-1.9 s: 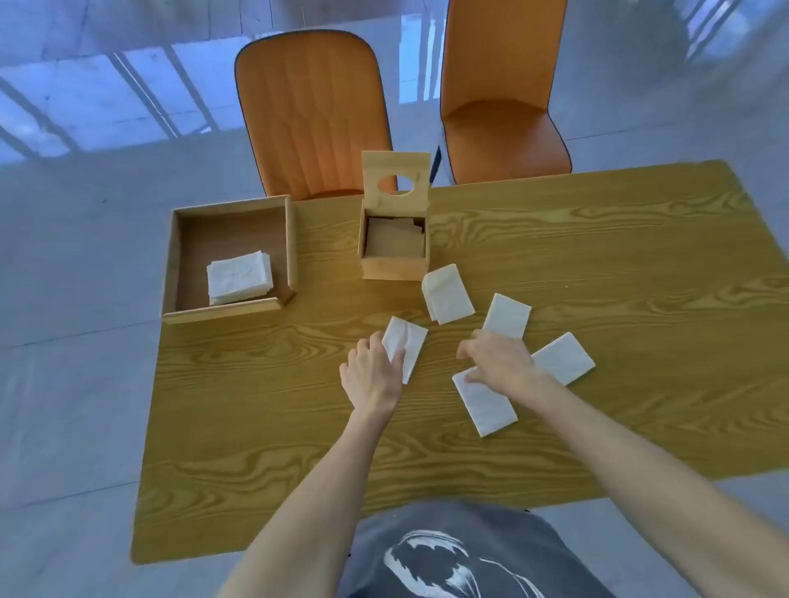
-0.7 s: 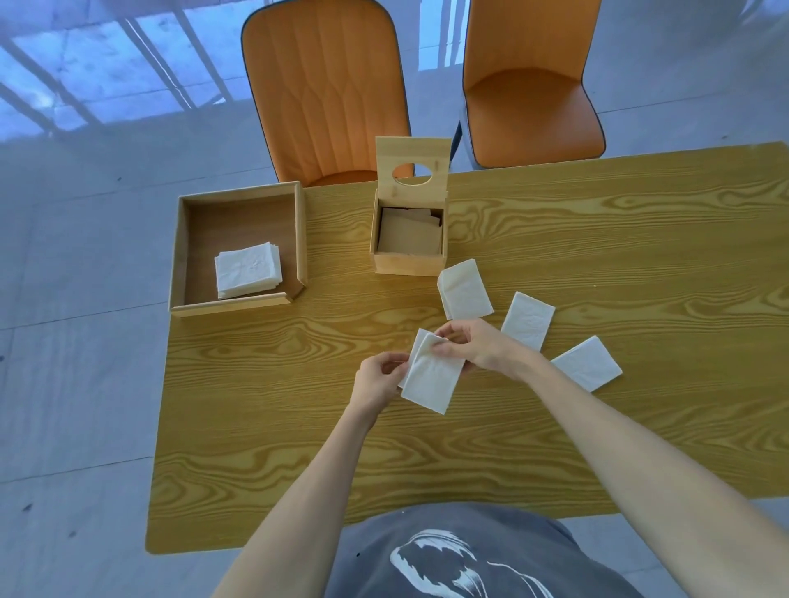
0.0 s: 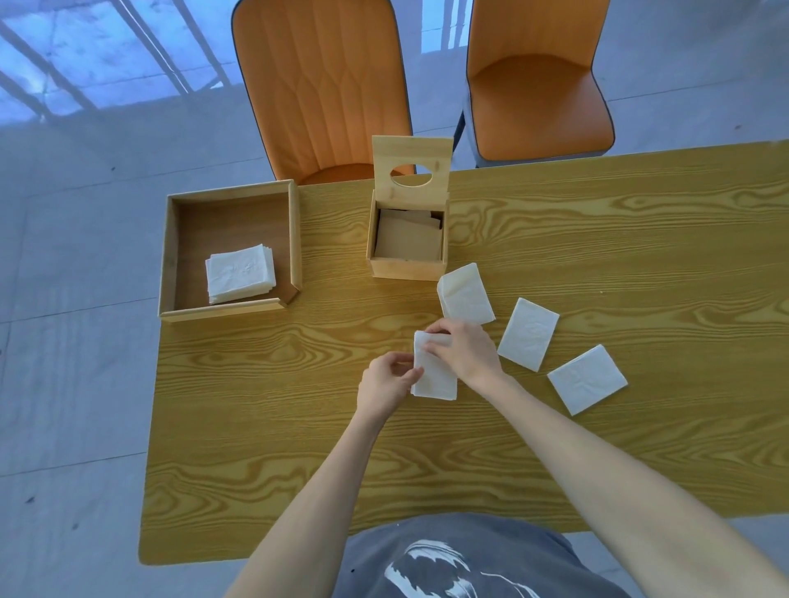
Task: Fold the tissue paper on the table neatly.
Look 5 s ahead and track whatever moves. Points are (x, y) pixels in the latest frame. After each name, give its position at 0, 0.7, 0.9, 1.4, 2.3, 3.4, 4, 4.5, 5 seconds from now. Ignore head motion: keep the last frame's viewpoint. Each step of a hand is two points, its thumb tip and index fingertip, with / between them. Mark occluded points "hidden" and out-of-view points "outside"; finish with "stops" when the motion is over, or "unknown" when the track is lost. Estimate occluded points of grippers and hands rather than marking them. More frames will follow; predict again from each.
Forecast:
folded white tissue: (435, 366) (430, 365) (425, 365) (419, 370) hidden hidden hidden hidden hidden
folded white tissue: (465, 295) (460, 300) (458, 304) (468, 338) (424, 377) (424, 375) (421, 377) (424, 379) (411, 378)
folded white tissue: (528, 334) (528, 334) (528, 334) (528, 334) (528, 334) (525, 332) (497, 363) (495, 364) (444, 374)
left hand: (423, 368)/(416, 360) (415, 367)/(414, 362) (410, 366)/(409, 364) (405, 374)/(401, 366) (399, 387)/(408, 381) (415, 381)/(404, 373) (414, 384)/(400, 376) (412, 382)/(401, 372) (407, 379)/(402, 375)
right hand: (425, 340)/(426, 332) (466, 280)/(467, 256) (455, 291)/(453, 278) (464, 313)/(459, 310) (421, 355)/(415, 346) (501, 349)/(505, 330) (491, 365)/(523, 348) (500, 368)/(521, 348) (451, 370)/(452, 366)

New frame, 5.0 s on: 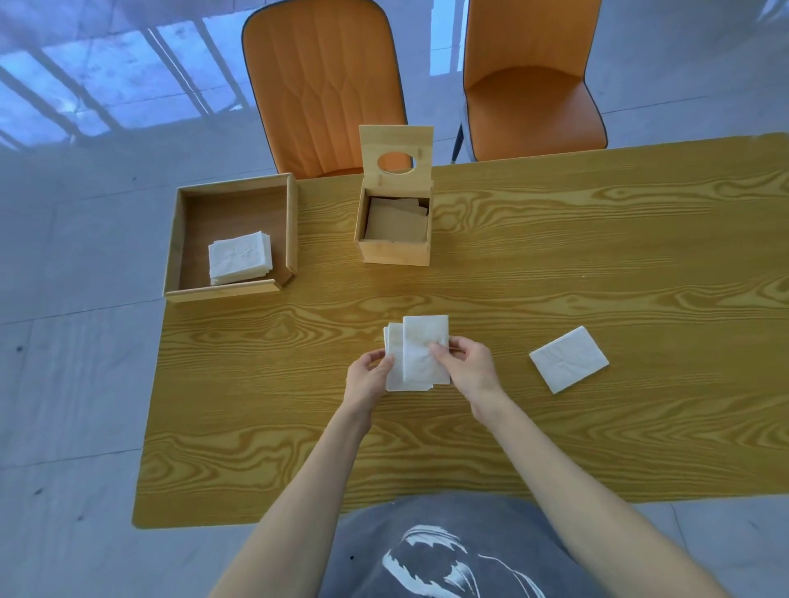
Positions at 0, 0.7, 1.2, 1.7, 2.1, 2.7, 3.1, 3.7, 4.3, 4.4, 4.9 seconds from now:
folded white tissue: (427, 349) (400, 361) (402, 366) (408, 366) (406, 368) (391, 378) hidden hidden hidden hidden hidden
folded white tissue: (568, 359) (568, 359) (565, 359) (489, 342) (490, 343) (434, 347) (418, 358) (406, 368) (397, 362) (399, 368) (399, 377)
left hand: (391, 355)/(388, 353) (397, 369)/(389, 362) (398, 371)/(390, 360) (398, 368)/(389, 359) (398, 369)/(389, 360) (394, 370)/(390, 361) (395, 366)/(390, 360) (400, 375)/(397, 366) (379, 376)/(372, 355) (375, 381)/(369, 361) (380, 389)/(380, 370)
right hand: (432, 345)/(434, 342) (414, 355)/(428, 351) (494, 353)/(542, 345) (481, 354)/(489, 342) (489, 348)/(516, 346) (436, 355)/(443, 353) (422, 369)/(426, 366) (414, 371)/(428, 367) (412, 378)/(419, 364) (415, 382)/(419, 369) (418, 389)/(421, 372)

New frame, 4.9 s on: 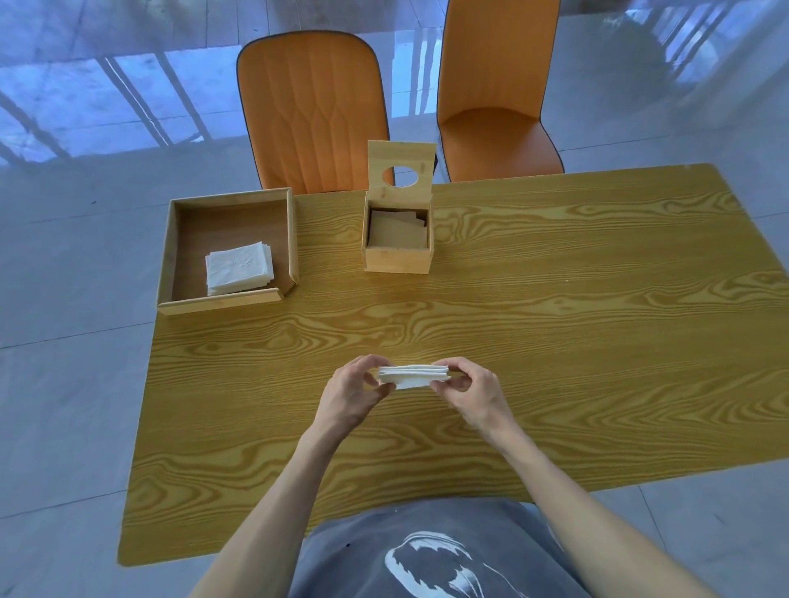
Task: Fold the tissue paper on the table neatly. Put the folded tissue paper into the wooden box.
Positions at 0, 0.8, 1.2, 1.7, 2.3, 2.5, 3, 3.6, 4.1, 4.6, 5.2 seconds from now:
folded white tissue: (413, 376) (406, 290) (398, 223) (395, 229) stops
stack of white tissues: (239, 268) (239, 268) (239, 268) (239, 268) (239, 268) (239, 268) (238, 266) (242, 265) (240, 262) (268, 265) (379, 327)
left hand: (395, 389)/(393, 370) (381, 281)/(374, 277) (370, 208)/(364, 215) (372, 216)/(361, 213) (359, 220)/(354, 228) (308, 228)/(306, 234) (209, 263)/(188, 260) (227, 259)/(207, 272) (234, 259)/(213, 259) (252, 271)/(256, 260) (360, 336)/(361, 323)
right hand: (432, 387)/(433, 370) (432, 292)/(435, 282) (423, 210)/(427, 216) (419, 212)/(422, 216) (404, 204)/(409, 194) (342, 209)/(335, 207) (257, 259)/(260, 253) (256, 278)/(258, 268) (261, 281)/(260, 266) (281, 272)/(286, 230) (391, 333)/(388, 321)

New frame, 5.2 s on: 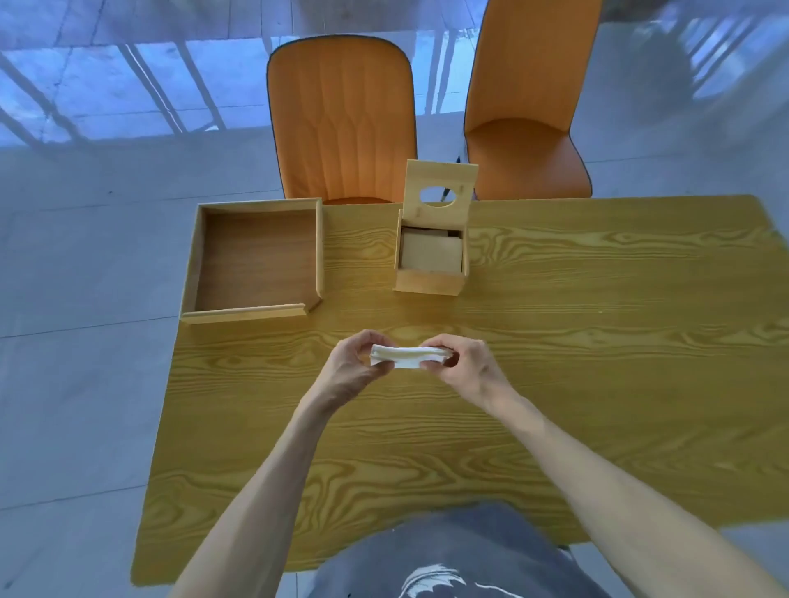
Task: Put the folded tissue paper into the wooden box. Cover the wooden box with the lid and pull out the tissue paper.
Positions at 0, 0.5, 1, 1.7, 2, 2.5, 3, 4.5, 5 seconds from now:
stack of white tissues: (409, 356) (425, 371) (430, 348) (441, 229) (439, 230) (439, 228) (449, 225) stops
wooden lid with oval hole: (438, 194) (438, 194) (438, 194) (438, 194) (438, 194) (438, 194) (433, 192) (436, 234) (435, 239)
left hand: (391, 367)/(393, 353) (406, 381)/(411, 366) (409, 355)/(405, 338) (413, 225)/(403, 226) (411, 231)/(400, 231) (407, 242)/(388, 230) (411, 224)/(397, 172) (406, 248)/(396, 237) (407, 255)/(397, 246)
right hand: (423, 365)/(419, 351) (441, 378)/(440, 363) (446, 359)/(448, 345) (461, 228)/(465, 232) (455, 233)/(460, 233) (450, 237)/(474, 225) (457, 234)/(477, 174) (465, 247)/(470, 235) (463, 255)/(473, 243)

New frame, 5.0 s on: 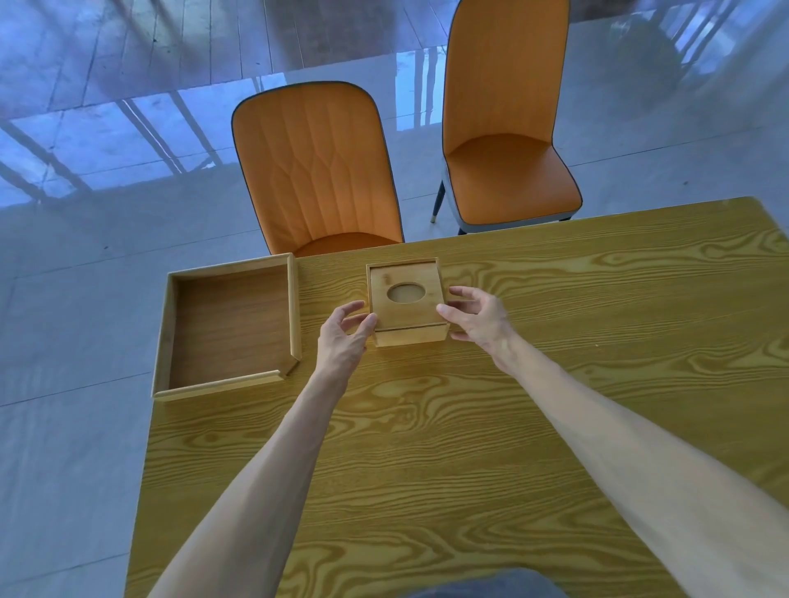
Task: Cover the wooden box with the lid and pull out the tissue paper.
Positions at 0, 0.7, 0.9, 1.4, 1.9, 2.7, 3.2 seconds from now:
left hand: (377, 315)/(367, 303) (391, 304)/(364, 289) stops
right hand: (438, 307)/(448, 290) (413, 293)/(413, 283) (396, 287)/(397, 278) (403, 279)/(411, 286) (406, 285)/(410, 283) (411, 290)/(412, 284) (427, 280)/(425, 276)

